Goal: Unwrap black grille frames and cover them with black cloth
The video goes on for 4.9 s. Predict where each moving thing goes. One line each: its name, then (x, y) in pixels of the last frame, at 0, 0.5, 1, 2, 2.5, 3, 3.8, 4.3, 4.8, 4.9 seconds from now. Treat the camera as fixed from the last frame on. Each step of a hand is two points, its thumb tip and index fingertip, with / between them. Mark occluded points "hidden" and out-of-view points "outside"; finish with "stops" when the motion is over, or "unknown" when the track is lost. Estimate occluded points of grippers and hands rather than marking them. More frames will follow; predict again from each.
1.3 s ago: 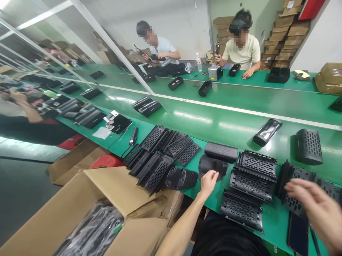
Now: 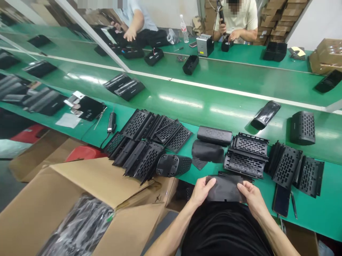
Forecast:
black cloth piece: (224, 189) (234, 189) (234, 190) (239, 195) (238, 193) (237, 194) (240, 196) (241, 197) (235, 190) (234, 190)
black perforated grille frame: (235, 177) (235, 177) (235, 177) (235, 177) (235, 177) (235, 177) (235, 177) (235, 177) (235, 177) (243, 186)
left hand: (216, 179)/(215, 186) (220, 181)/(217, 179) (217, 178)/(214, 178) (228, 177)/(238, 183) (229, 185)/(225, 189) (228, 185)/(223, 190) (218, 193)/(225, 195) (219, 193)/(226, 196) (221, 186)/(219, 188) (219, 183)/(217, 183)
right hand: (237, 183)/(239, 189) (249, 188)/(250, 190) (250, 187)/(251, 191) (252, 193)/(247, 195) (251, 194)/(251, 202) (251, 193)/(252, 202) (256, 199)/(256, 201) (257, 199)/(256, 200) (249, 192)/(249, 194) (250, 191)/(251, 191)

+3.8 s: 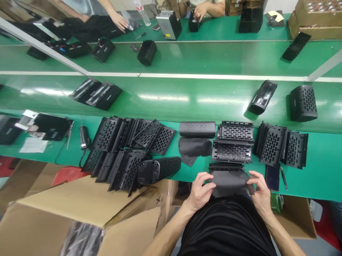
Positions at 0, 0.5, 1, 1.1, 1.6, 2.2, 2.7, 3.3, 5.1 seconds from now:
black cloth piece: (231, 183) (231, 184) (227, 178) (227, 177) (225, 178) (226, 180) (228, 175) (227, 172) (192, 149)
black perforated grille frame: (228, 177) (228, 177) (228, 177) (227, 176) (225, 178) (226, 189) (230, 185) (230, 174) (120, 144)
left hand: (209, 186)/(215, 186) (208, 187)/(214, 188) (213, 177)/(212, 179) (212, 174)/(209, 174) (212, 171)/(208, 173) (209, 170)/(208, 172) (209, 166)/(211, 166) (208, 164)/(209, 162) (175, 153)/(198, 140)
right hand: (247, 183)/(247, 185) (247, 183)/(247, 184) (241, 177)/(242, 178) (242, 176)/(244, 175) (238, 174)/(239, 175) (243, 174)/(246, 179) (248, 170)/(248, 173) (248, 168)/(247, 168) unknown

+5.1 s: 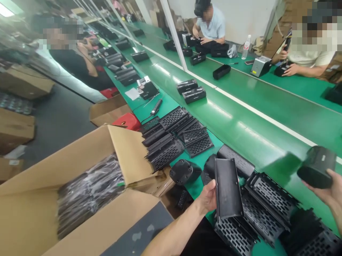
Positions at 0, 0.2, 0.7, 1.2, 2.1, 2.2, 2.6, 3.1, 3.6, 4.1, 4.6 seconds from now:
glossy black speaker housing: hidden (302, 174) (269, 213) (266, 235) outside outside outside outside outside outside outside
black cloth piece: (228, 187) (235, 188) (238, 206) hidden hidden hidden hidden hidden hidden hidden hidden
black perforated grille frame: (228, 188) (235, 189) (238, 209) (238, 231) hidden hidden hidden hidden hidden hidden hidden
left hand: (214, 182)/(236, 181) (222, 183)/(241, 181) (237, 205)/(258, 193) (239, 220)/(265, 203) (257, 224)/(269, 148) (260, 247)/(295, 172) (274, 253)/(285, 182) (278, 245)/(276, 182) outside/(279, 202) outside/(276, 197) (266, 236)/(267, 188)

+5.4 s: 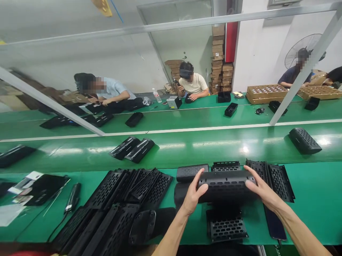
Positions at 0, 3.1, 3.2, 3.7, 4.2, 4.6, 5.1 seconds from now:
glossy black speaker housing: (226, 188) (239, 151) stops
black perforated grille frame: (226, 178) (240, 149) stops
black cloth piece: hidden (185, 195) (185, 195) (190, 190) (188, 226) (197, 229) (213, 234)
left hand: (206, 184)/(204, 169) (177, 214)/(180, 219) (182, 203)/(185, 214) (190, 194)/(191, 195) (184, 219)/(183, 222) (189, 224)/(186, 219) (202, 226)/(199, 219)
right hand: (245, 179)/(243, 167) (226, 219)/(227, 211) (219, 228)/(221, 224) (210, 248)/(214, 246) (204, 214)/(204, 216) (211, 223)/(212, 218) (230, 223)/(234, 224)

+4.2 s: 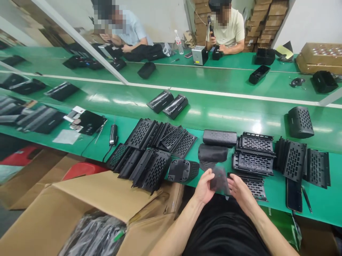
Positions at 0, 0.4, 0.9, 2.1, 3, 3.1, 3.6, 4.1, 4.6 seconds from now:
black cloth piece: (220, 181) (229, 185) (241, 193) (248, 197) (245, 196) (245, 198) (246, 188) stops
left hand: (215, 174)/(211, 176) (220, 179)/(214, 174) (229, 184)/(224, 178) (230, 193)/(232, 191) (231, 195)/(230, 189) (232, 196)/(230, 190) (235, 189)/(229, 196) (231, 187)/(229, 189) (231, 181)/(223, 186)
right hand: (234, 176)/(228, 176) (240, 184)/(237, 180) (256, 189)/(256, 190) (265, 197)/(264, 199) (262, 203)/(259, 200) (262, 201)/(260, 199) (258, 191)/(262, 200) (260, 189)/(263, 191) (260, 190)/(263, 193)

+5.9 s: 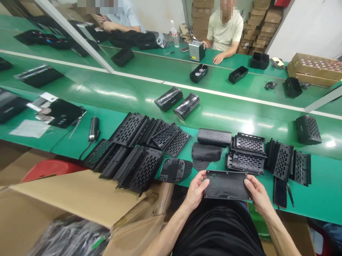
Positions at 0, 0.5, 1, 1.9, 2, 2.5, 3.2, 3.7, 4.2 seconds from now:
black cloth piece: (227, 186) (223, 187) (211, 187) (171, 216) (165, 221) (175, 216) (193, 216) (195, 215) (196, 213)
black perforated grille frame: (227, 186) (223, 187) (211, 187) (169, 218) (162, 223) (173, 218) (192, 217) (194, 216) (195, 213)
left hand: (210, 179)/(210, 173) (200, 182)/(203, 172) (184, 185)/(189, 175) unknown
right hand: (245, 179)/(243, 179) (243, 178)/(243, 175) (232, 176)/(232, 171) (186, 178)/(195, 153) (182, 177)/(191, 152) (184, 173)/(189, 151) (184, 191)/(173, 179) (185, 193)/(177, 181) (186, 196)/(174, 177)

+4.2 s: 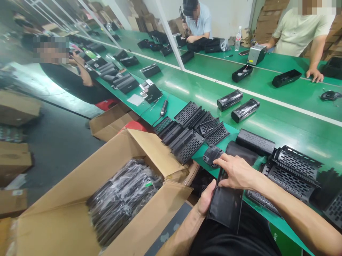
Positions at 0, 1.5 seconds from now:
right hand: (221, 183)/(214, 163) (229, 167)/(223, 159)

